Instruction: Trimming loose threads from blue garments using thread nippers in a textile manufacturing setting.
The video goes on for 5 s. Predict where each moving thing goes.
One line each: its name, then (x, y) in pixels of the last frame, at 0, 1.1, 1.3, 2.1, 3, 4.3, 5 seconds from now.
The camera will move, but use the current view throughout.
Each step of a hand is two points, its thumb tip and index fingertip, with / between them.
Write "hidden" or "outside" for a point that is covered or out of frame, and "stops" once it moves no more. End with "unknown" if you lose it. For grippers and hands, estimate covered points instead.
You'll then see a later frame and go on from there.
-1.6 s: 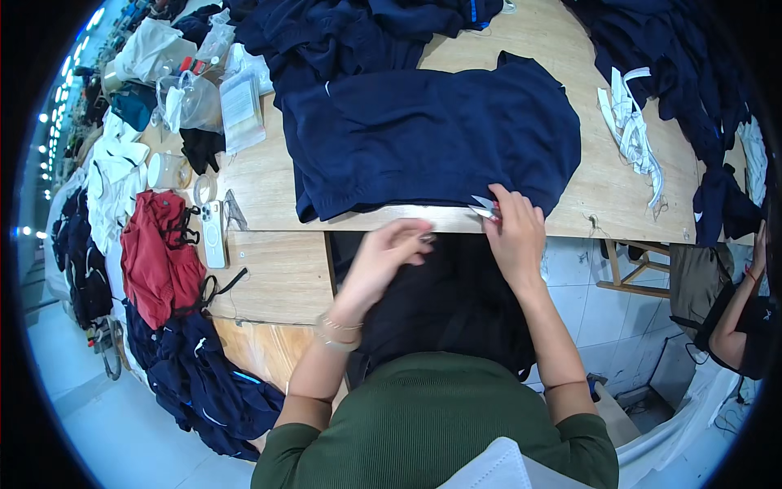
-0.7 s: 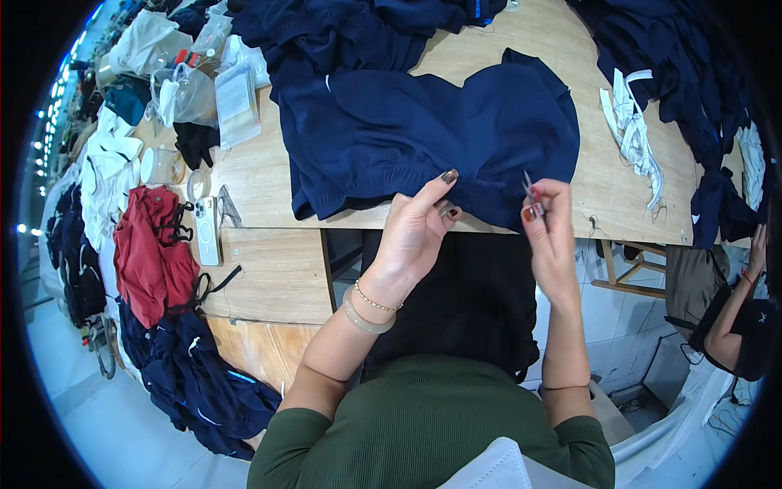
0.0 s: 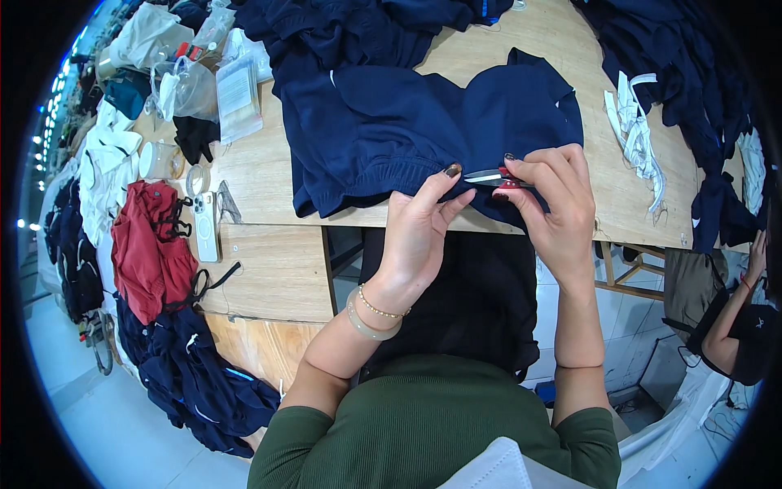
navy shorts with white stripes: (430, 137) (427, 137) (427, 137) (428, 133) (423, 135) (455, 141) (401, 130)
red-handled thread nippers: (501, 178) (503, 180) (506, 177) hidden (503, 232) (636, 165) (652, 131)
left hand: (449, 169)/(460, 175) (449, 173)/(462, 178) (450, 174)/(464, 179) (434, 169)/(490, 195) (446, 173)/(491, 175) (451, 273)/(458, 232) (216, 201)/(226, 165)
right hand: (500, 192)/(511, 166) (504, 190)/(515, 168) (505, 188)/(516, 169) (540, 158)/(510, 161) (496, 207)/(508, 176) (636, 145)/(619, 119) (610, 117)/(618, 96)

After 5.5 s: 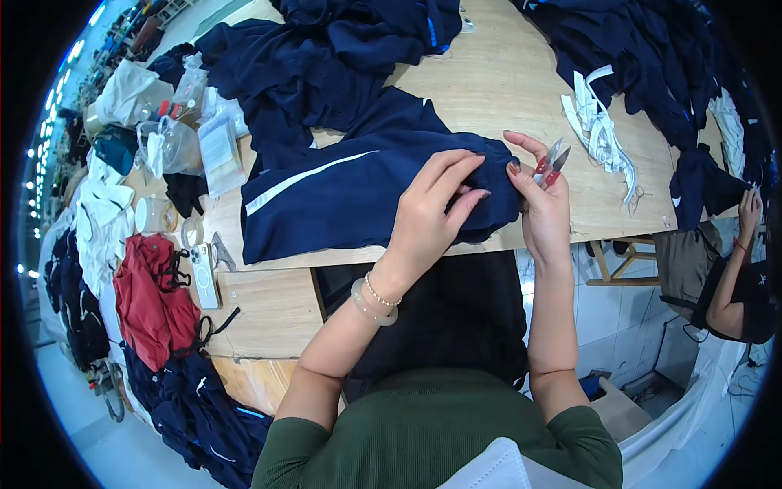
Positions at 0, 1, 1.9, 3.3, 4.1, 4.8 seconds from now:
navy shorts with white stripes: (373, 186) (378, 187) (392, 187) (364, 179) (371, 193) (378, 193)
red-handled thread nippers: (549, 167) (513, 170) (550, 193) (453, 175) (491, 166) (550, 146)
left hand: (477, 193)/(481, 165) (468, 161)/(471, 159) (401, 226)/(373, 178) (407, 178)/(411, 178) (290, 201)/(303, 198) (279, 210)/(290, 215)
right hand: (512, 167)/(510, 137) (513, 176)/(529, 169) (521, 187)/(525, 199) (457, 180)/(466, 171) (488, 172)/(486, 162) (547, 148)/(543, 137)

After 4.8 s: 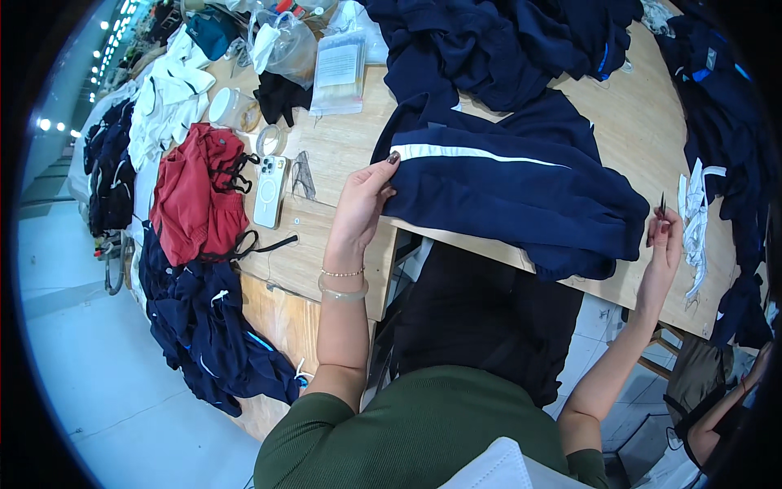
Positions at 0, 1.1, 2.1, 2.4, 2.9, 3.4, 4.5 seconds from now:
navy shorts with white stripes: (507, 189) (569, 198) (553, 194) (552, 191) (562, 186) (566, 185) (571, 181)
red-handled thread nippers: (661, 220) (702, 248) (657, 270) (603, 266) (588, 239) (581, 240) (572, 258)
left hand: (395, 159)/(405, 170) (508, 200)/(509, 184) (497, 237)/(502, 221) (491, 207)/(496, 221) (511, 216)/(516, 211) (522, 214)/(531, 202) (530, 219)/(545, 218)
right hand: (660, 221)/(658, 208) (689, 224)/(686, 229) (646, 269)/(649, 254) (597, 252)/(603, 241) (577, 246)/(592, 229) (574, 246)/(594, 238) (567, 234)/(574, 220)

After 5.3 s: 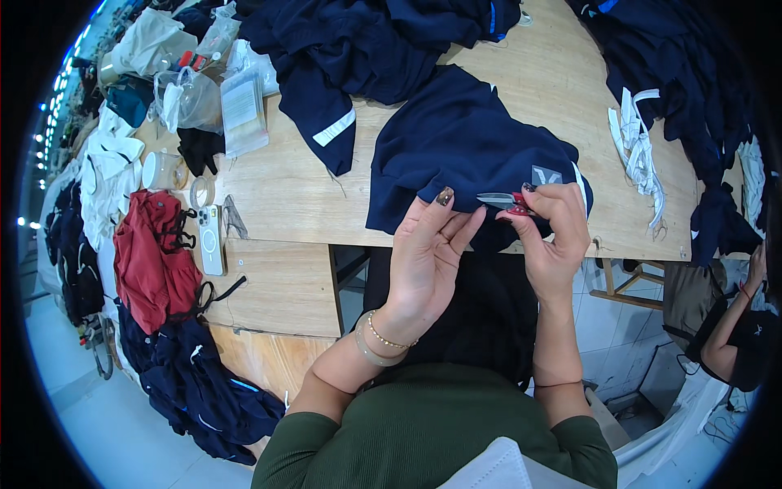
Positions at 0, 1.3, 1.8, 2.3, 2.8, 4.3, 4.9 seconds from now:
red-handled thread nippers: (512, 203) (493, 226) (498, 224) (493, 228) (493, 228) (539, 212) (542, 202)
right hand: (503, 212)/(525, 197) (497, 233)/(491, 230) (505, 232)/(498, 226) (498, 234)/(492, 232) (497, 234)/(491, 229) (493, 212)/(522, 177) (502, 192)/(507, 176)

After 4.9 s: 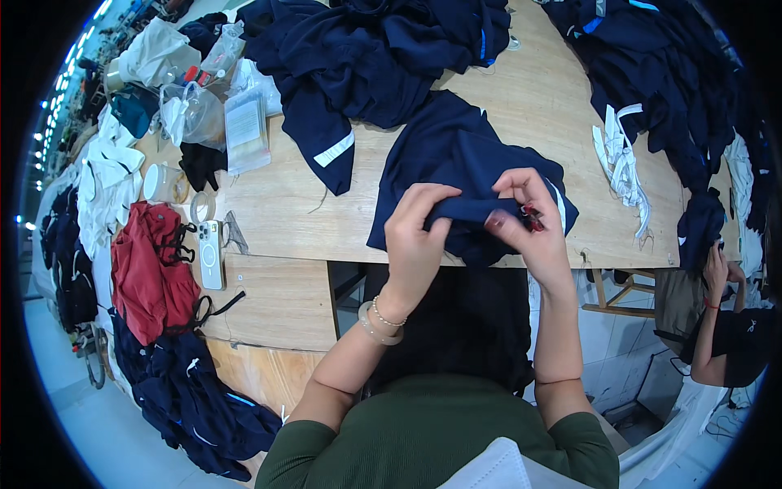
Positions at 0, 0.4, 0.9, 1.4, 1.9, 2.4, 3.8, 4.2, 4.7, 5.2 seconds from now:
navy shorts with white stripes: (467, 169) (467, 173) (466, 176) (469, 172) (468, 171) (465, 172) (422, 160) (424, 165) (587, 275) (433, 170)
red-handled thread nippers: (530, 216) (535, 184) (524, 206) (499, 206) (492, 210) (496, 208) (612, 152) (519, 246) (570, 218) (611, 193)
left hand: (450, 214)/(452, 192) (448, 217)/(463, 221) (424, 202)/(448, 197) (428, 203)/(449, 198) (428, 202)/(449, 195) (444, 208)/(462, 219) (271, 152)/(269, 141) (279, 152)/(282, 145) unknown
right hand: (494, 208)/(499, 193) (498, 179)/(500, 187) (516, 209)/(526, 189) (491, 216)/(505, 190) (484, 222)/(497, 193) (491, 217)/(503, 193) (579, 144)/(573, 140) (493, 241)/(507, 246) unknown

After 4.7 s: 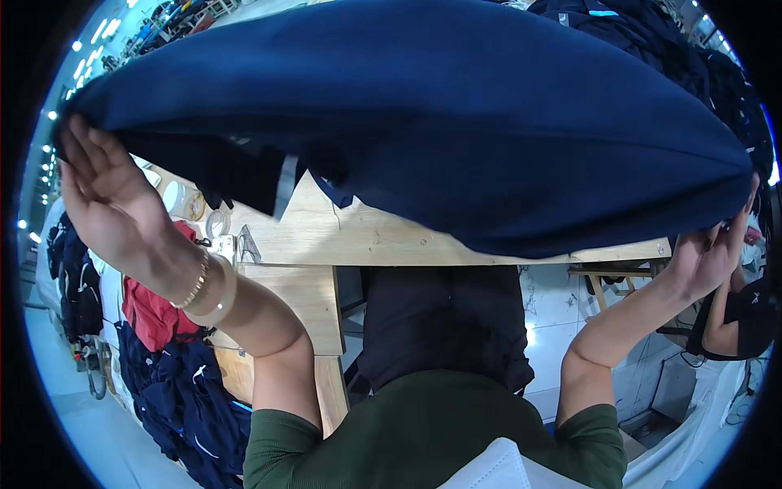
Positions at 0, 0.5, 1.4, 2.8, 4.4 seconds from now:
navy shorts with white stripes: (428, 122) (419, 184) (417, 185) (447, 185) (438, 196)
red-handled thread nippers: (546, 216) (583, 189) (531, 202) (567, 197) (498, 189)
left hand: (70, 173)/(80, 132) (345, 169)/(342, 153) (354, 271)/(356, 268) (462, 230)/(454, 195) (414, 186)/(421, 187)
right hand: (734, 199)/(736, 166) (563, 192)/(558, 184) (514, 205)/(516, 204) (554, 196)/(554, 205) (500, 196)/(507, 191)

